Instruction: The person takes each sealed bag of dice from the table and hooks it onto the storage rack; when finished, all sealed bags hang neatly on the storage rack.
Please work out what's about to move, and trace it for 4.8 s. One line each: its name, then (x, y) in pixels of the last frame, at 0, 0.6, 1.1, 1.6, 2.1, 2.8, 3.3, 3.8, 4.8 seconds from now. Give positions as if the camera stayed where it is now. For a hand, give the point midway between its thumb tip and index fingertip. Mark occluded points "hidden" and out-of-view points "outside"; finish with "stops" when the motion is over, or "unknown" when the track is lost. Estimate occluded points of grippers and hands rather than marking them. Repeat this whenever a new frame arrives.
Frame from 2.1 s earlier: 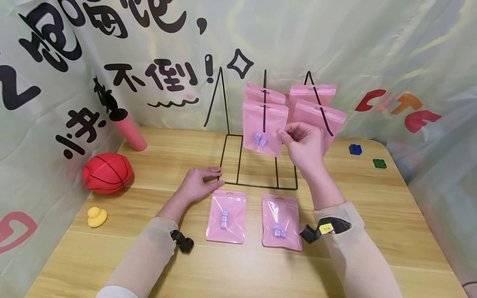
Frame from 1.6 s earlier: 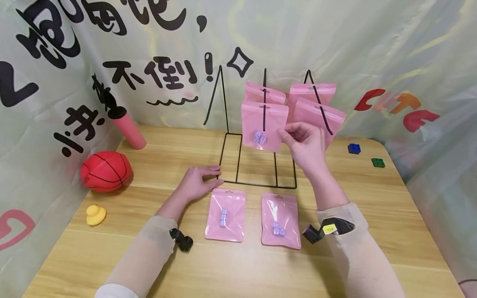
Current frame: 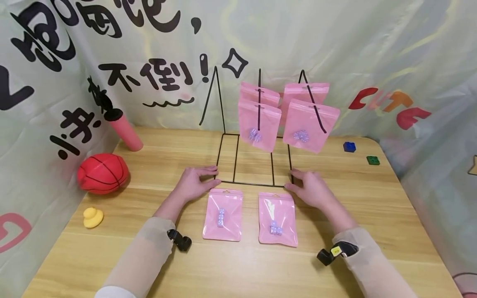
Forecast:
pink sealed bag of dice: (224, 215) (224, 215) (224, 215) (223, 214) (224, 213) (224, 198) (221, 179) (207, 157) (208, 136)
left hand: (223, 177) (223, 177) (209, 191) (210, 205) (215, 207) (213, 197) (207, 179) (191, 157) (194, 135)

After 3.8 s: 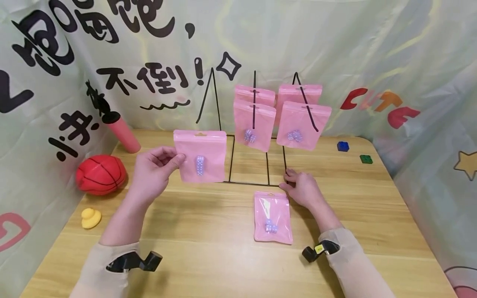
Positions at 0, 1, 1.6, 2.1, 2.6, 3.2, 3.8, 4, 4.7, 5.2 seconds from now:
pink sealed bag of dice: (201, 156) (202, 137) (205, 122) (209, 109) (209, 105) stops
left hand: (186, 157) (189, 135) (195, 119) (198, 107) (200, 103) (191, 115) (213, 176) (228, 191) (259, 212) (266, 212)

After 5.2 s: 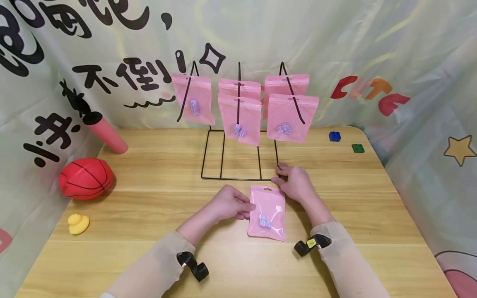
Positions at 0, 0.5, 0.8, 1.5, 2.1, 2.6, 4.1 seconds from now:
pink sealed bag of dice: (267, 213) (260, 207) (251, 193) (218, 167) (192, 155) (184, 146) (191, 120)
left hand: (257, 208) (250, 205) (240, 197) (204, 173) (177, 160) (170, 150) (179, 124)

